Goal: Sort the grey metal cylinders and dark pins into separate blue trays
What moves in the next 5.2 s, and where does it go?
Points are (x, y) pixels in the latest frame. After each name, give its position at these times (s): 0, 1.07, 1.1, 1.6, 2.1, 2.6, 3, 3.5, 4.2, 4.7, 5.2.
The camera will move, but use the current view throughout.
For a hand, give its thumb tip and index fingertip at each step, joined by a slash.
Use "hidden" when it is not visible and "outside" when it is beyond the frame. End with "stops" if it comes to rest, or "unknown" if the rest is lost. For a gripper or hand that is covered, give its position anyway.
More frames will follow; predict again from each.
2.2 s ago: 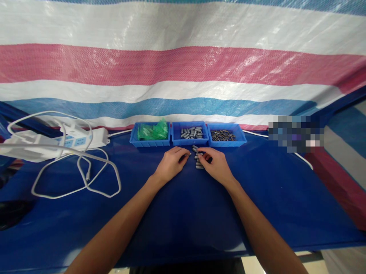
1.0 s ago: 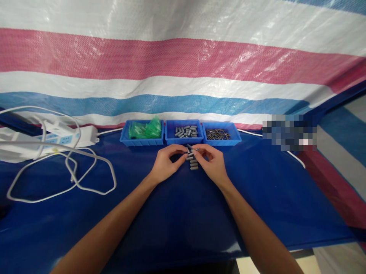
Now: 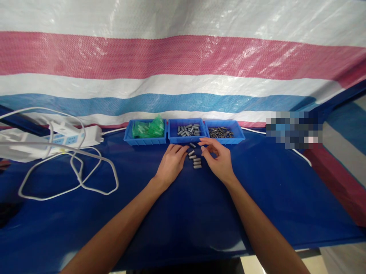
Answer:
left hand: (186, 153)/(191, 148) (189, 152)/(185, 152) (189, 152)/(185, 152) (188, 150)/(188, 151) (185, 158)/(198, 152) (188, 154)/(193, 151) (190, 153)/(191, 151) (191, 154)/(188, 152) (190, 151)/(190, 153) (185, 159)/(199, 148) (186, 155)/(192, 150)
right hand: (203, 148)/(199, 140) (191, 157)/(189, 151) (191, 157)/(189, 151) (194, 152)/(193, 148) (200, 148)/(197, 142) (199, 148)/(196, 144) (199, 148)/(196, 145) (192, 156)/(191, 148) (192, 156)/(191, 151) (203, 146)/(203, 134) (202, 146)/(200, 141)

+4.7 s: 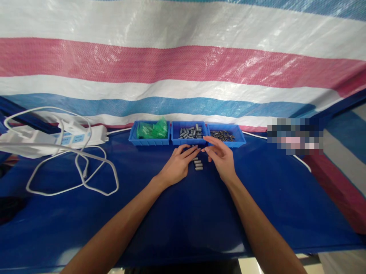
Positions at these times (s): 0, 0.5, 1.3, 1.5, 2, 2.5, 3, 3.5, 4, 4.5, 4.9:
grey metal cylinder: (194, 147) (193, 149) (191, 151) (191, 151) (191, 154) (198, 146) hidden hidden hidden hidden hidden
grey metal cylinder: (195, 159) (195, 159) (195, 159) (195, 159) (195, 159) (195, 159) (194, 159) (191, 153) (188, 149) (191, 156) (200, 147)
left hand: (187, 160)/(201, 150) (189, 156)/(194, 152) (191, 153)/(188, 148) (191, 155)/(188, 151) (192, 157)/(188, 152) (191, 154)/(192, 152) (190, 161)/(198, 158) (190, 156)/(193, 153) (188, 148)/(186, 146) (191, 158)/(188, 149) (190, 156)/(193, 152)
right hand: (205, 148)/(206, 137) (204, 149)/(203, 144) (199, 152)/(197, 148) (196, 156)/(195, 149) (193, 158)/(192, 153) (199, 151)/(199, 145) (204, 148)/(203, 143) (204, 148)/(204, 143) (199, 153)/(197, 148) (193, 158)/(192, 152) (200, 151)/(199, 146)

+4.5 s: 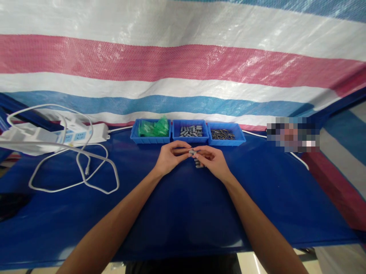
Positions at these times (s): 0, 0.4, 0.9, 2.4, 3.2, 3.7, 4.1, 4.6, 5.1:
grey metal cylinder: (192, 153) (201, 144) hidden hidden hidden hidden hidden hidden hidden
grey metal cylinder: (198, 159) (198, 159) (195, 155) (197, 152) hidden hidden hidden hidden hidden
grey metal cylinder: (198, 163) (198, 163) (198, 163) (198, 163) (194, 155) (190, 149) (189, 148) (194, 152) hidden
grey metal cylinder: (199, 166) (199, 166) (199, 166) (199, 166) (199, 166) (199, 166) (199, 166) (199, 161) (199, 157)
left hand: (193, 155)/(189, 147) (191, 154)/(194, 150) (191, 160)/(201, 157) (192, 153)/(192, 147) (194, 157)/(196, 154) (192, 150)/(192, 147) (191, 148)/(190, 144) (193, 156)/(192, 147) (195, 161)/(201, 162)
right hand: (194, 156)/(193, 149) (201, 149)/(200, 143) (207, 145)/(206, 139) (197, 153)/(196, 149) (205, 147)/(204, 140) (204, 147)/(203, 143) (198, 152)/(196, 147) (197, 154)/(195, 150) (204, 149)/(204, 138)

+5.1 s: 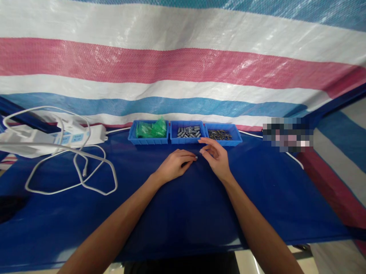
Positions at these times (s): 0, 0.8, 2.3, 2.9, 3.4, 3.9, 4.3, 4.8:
blue plastic tray: (188, 132) (188, 132) (188, 132) (188, 132) (188, 132) (188, 132) (187, 134) (189, 144)
pile of grey metal cylinders: (189, 132) (189, 132) (189, 132) (189, 132) (189, 132) (189, 132) (188, 134) (189, 144)
grey metal cylinder: (196, 158) (185, 151) hidden hidden hidden hidden hidden hidden
left hand: (193, 163)/(199, 163) (185, 147)/(188, 146) (184, 149)/(179, 153) (180, 156)/(172, 159) (179, 156)/(172, 159) (184, 150)/(186, 147) (179, 148)/(189, 140) (184, 156)/(187, 157)
right hand: (201, 151)/(201, 140) (197, 153)/(196, 144) (202, 148)/(201, 148) (193, 155)/(206, 165) (193, 155)/(204, 165) (196, 152)/(200, 160) (213, 143)/(213, 145) (202, 148)/(206, 145)

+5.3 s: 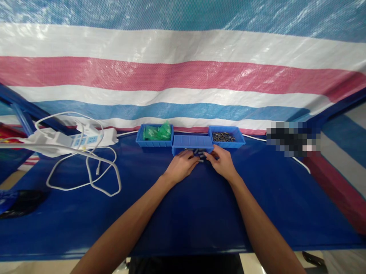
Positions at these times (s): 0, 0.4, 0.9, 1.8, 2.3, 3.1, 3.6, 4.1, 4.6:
blue plastic tray: (193, 145) (194, 143) (196, 135) stops
blue plastic tray: (226, 137) (226, 137) (226, 137) (226, 137) (226, 137) (190, 154) (175, 152) (182, 153) (199, 147)
pile of grey metal cylinders: (199, 155) (202, 162) (202, 162) (201, 165) (201, 162) (201, 166) stops
pile of dark pins: (224, 137) (224, 137) (224, 137) (224, 137) (224, 137) (191, 155) (181, 154) hidden hidden
left hand: (198, 162)/(199, 161) (199, 164)/(197, 162) (194, 160)/(195, 155) (194, 165)/(195, 154) (196, 170)/(200, 160) (194, 171)/(179, 143) (181, 166)/(167, 139) (191, 171)/(182, 139) (204, 164)/(194, 129)
right hand: (205, 153)/(207, 155) (206, 154)/(205, 154) (208, 146)/(211, 148) (213, 186)/(214, 162) (221, 151)/(223, 139) (194, 173)/(197, 162) (197, 160)/(204, 148) (210, 153)/(209, 149) (208, 166)/(207, 157)

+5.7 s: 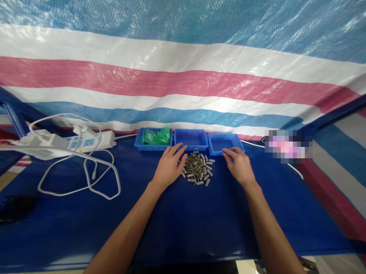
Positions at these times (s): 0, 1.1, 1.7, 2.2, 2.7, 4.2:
blue plastic tray: (154, 139) (153, 141) (150, 148) (177, 150) (203, 155) (152, 140)
bunch of green plastic bags: (157, 136) (154, 137) (153, 144) (190, 155) hidden (183, 176)
left hand: (185, 156)/(188, 147) (155, 159)/(159, 160) (148, 157)/(161, 145) (190, 169)/(178, 143) (208, 171)/(200, 138) (157, 156)/(158, 144)
right hand: (225, 153)/(221, 150) (165, 151)/(165, 147) (167, 162)/(164, 159) (186, 171)/(183, 152) (219, 165)/(204, 163) (165, 150)/(162, 146)

